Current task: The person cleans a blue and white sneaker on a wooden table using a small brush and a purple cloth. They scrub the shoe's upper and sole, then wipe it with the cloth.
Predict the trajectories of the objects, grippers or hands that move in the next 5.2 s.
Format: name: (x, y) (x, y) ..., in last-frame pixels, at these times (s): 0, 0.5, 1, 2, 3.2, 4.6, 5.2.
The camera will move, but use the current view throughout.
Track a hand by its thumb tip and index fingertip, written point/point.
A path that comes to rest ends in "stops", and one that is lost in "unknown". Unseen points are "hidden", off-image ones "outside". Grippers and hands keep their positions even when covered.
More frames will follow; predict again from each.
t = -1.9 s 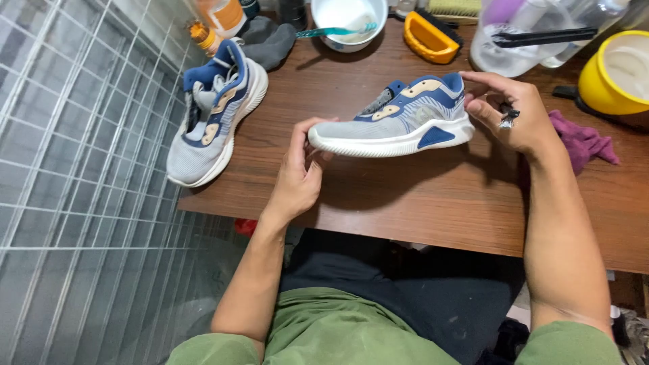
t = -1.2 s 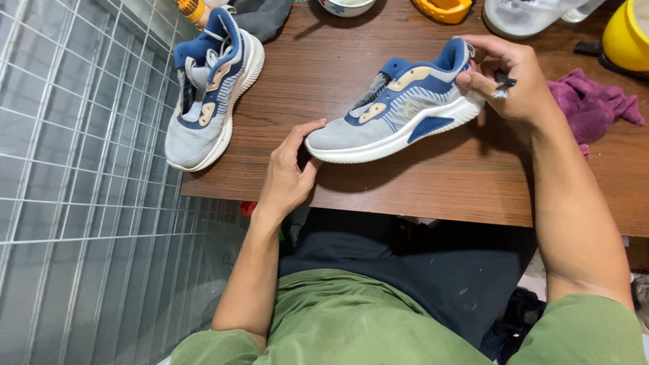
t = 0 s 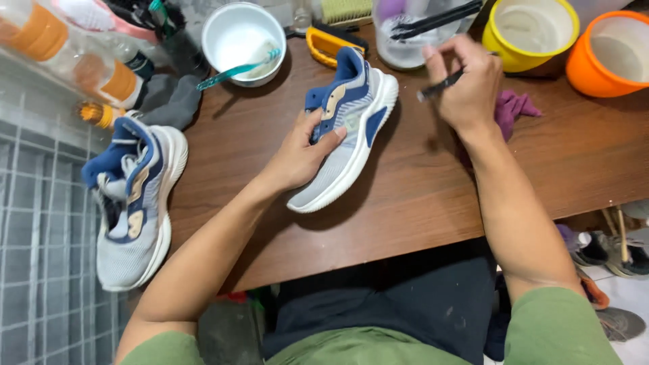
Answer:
blue and grey sneaker: (347, 127) (338, 120) (358, 135) (357, 131) (358, 131) (370, 155) (377, 162)
small black brush: (446, 82) hidden hidden (414, 168) (411, 188) (452, 146) (426, 183)
left hand: (341, 130)/(344, 116) (333, 115)/(342, 99) (350, 131)/(358, 133) (351, 133)/(354, 139) (352, 133)/(351, 141) (364, 155)/(368, 161) (370, 166)/(368, 172)
right hand: (430, 51)/(434, 63) (432, 45)/(414, 40) unknown

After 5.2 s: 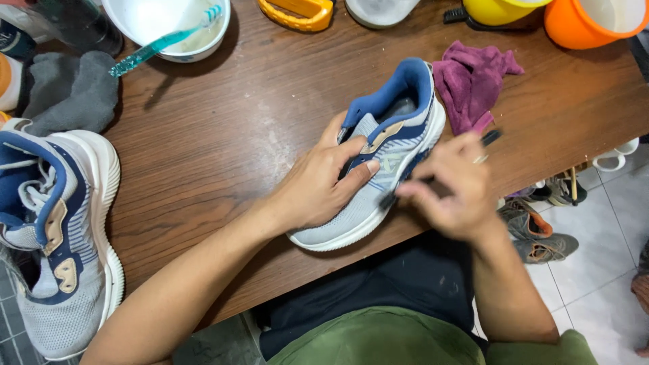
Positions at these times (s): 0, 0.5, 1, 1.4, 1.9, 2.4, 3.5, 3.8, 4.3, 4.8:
blue and grey sneaker: (380, 154) (374, 148) (370, 140) (366, 137) stops
small black brush: (438, 172) (429, 184) (478, 149) (447, 176) (442, 168) (462, 169) (412, 196) (426, 185) (465, 143) (497, 134)
left hand: (374, 161)/(369, 165) (367, 149)/(373, 146) (362, 144)/(369, 143) (358, 141)/(368, 139) (359, 139)/(368, 135) (356, 137)/(361, 145) (356, 138)/(368, 128) (356, 138)/(369, 124) (356, 139)/(363, 140) (358, 137)/(366, 133)
right hand: (403, 180)/(417, 178) (402, 188)/(412, 189) (432, 149)/(446, 160) (423, 167)/(432, 179) (403, 174)/(416, 183) (418, 168)/(440, 178) (383, 199)/(399, 202) (412, 177)/(408, 183) (430, 138)/(441, 151) (465, 135)/(484, 119)

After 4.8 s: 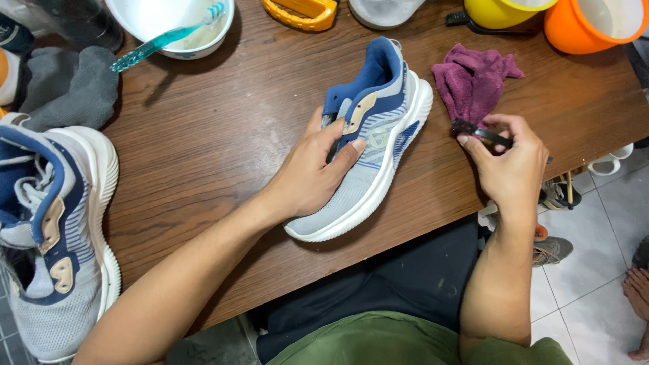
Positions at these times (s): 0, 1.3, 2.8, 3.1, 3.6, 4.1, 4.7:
small black brush: (497, 139) (495, 167) (459, 179) (464, 183) (461, 202) (448, 194) (430, 181)
purple cloth: (474, 83) (470, 131) (448, 155) (432, 168) (417, 183) (414, 180) (408, 158)
left hand: (361, 139)/(369, 136) (360, 138)/(373, 125) stops
right hand: (465, 139)/(484, 124) (497, 152)/(483, 131) (434, 163)/(434, 148) (436, 146)/(440, 147) (431, 156)/(425, 153) (425, 150)/(424, 140) (408, 143)/(399, 133)

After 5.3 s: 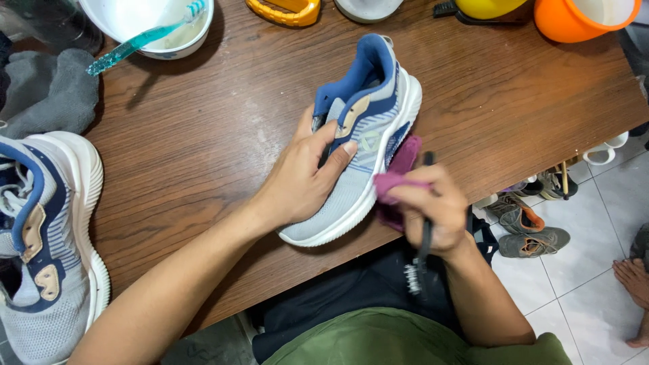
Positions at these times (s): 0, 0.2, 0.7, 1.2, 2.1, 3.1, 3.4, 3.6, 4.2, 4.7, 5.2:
blue and grey sneaker: (357, 140) (353, 135) (353, 134) (350, 131) (343, 129) (342, 133) (339, 129) (338, 128) (354, 140) (359, 140) (341, 129)
small black brush: (425, 223) (437, 200) (433, 226) (402, 233) (361, 284) (353, 279) (405, 259) (397, 234) (490, 231) (431, 195) (496, 157)
purple cloth: (398, 182) (402, 175) (387, 205) (375, 192) (331, 243) (322, 251) (369, 232) (373, 194) (455, 182) (416, 161) (454, 144)
left hand: (348, 146)/(357, 141) (343, 138)/(356, 130) (341, 137)/(354, 131) (335, 134)/(347, 127) (329, 126)/(341, 120) (328, 128)/(340, 116) (324, 125)/(338, 106) (323, 124)/(337, 106) (333, 132)/(335, 145) (340, 136)/(356, 131) (334, 130)/(326, 144)
right hand: (402, 191)/(388, 190) (425, 153)/(415, 137) (400, 187)/(384, 183) (380, 193)/(368, 186) (343, 252)/(330, 243) (329, 266)/(318, 244) (399, 223)/(386, 217) (392, 187)/(380, 175) (500, 176)/(484, 154) (425, 148)/(413, 143) (495, 111)/(502, 87)

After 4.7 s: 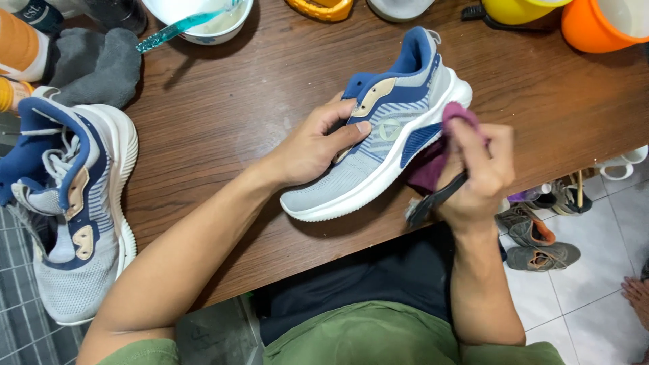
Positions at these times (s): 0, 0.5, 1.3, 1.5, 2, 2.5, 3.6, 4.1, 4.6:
blue and grey sneaker: (385, 130) (373, 115) (407, 148) (430, 107) (362, 70) (402, 113) (363, 85) (358, 82) (352, 75)
small black brush: (451, 188) (518, 155) (518, 216) (530, 215) (506, 223) (394, 243) (561, 82) hidden hidden
purple cloth: (441, 152) (479, 139) (610, 60) stops
left hand: (368, 125)/(383, 122) (367, 115)/(356, 130) (390, 191)/(440, 171) (380, 149)/(381, 142) (332, 62)/(334, 66) (364, 99)/(364, 88) (388, 141)/(413, 140) (391, 134)/(412, 125) (387, 129)/(408, 113)
right hand: (450, 141)/(437, 137) (521, 110)/(529, 88) (488, 219)/(534, 95) (562, 246)/(551, 99) (481, 190)/(484, 118) (365, 201)/(494, 121) (558, 38)/(569, 47) outside (479, 6)/(486, 32)

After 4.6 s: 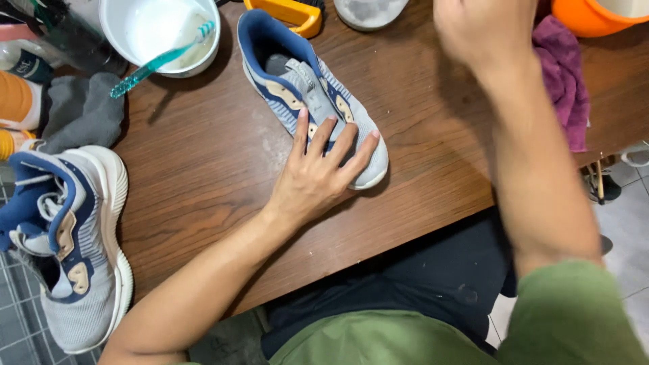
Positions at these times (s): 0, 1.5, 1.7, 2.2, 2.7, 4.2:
blue and grey sneaker: (312, 99) (325, 128) (325, 130) (323, 133) (321, 132) (328, 134)
small black brush: hidden (456, 168) (451, 176) (443, 184) (436, 186) (475, 125)
left hand: (354, 149)/(374, 132) (372, 176)/(390, 161) (375, 177)/(393, 163) (377, 177)/(395, 164) (377, 178)/(395, 164) (410, 232)/(406, 163)
right hand: (431, 19)/(445, 43) (415, 157)/(435, 183) (411, 163)/(433, 188) (409, 172)/(431, 194) (397, 177)/(423, 200) (462, 130)/(458, 122)

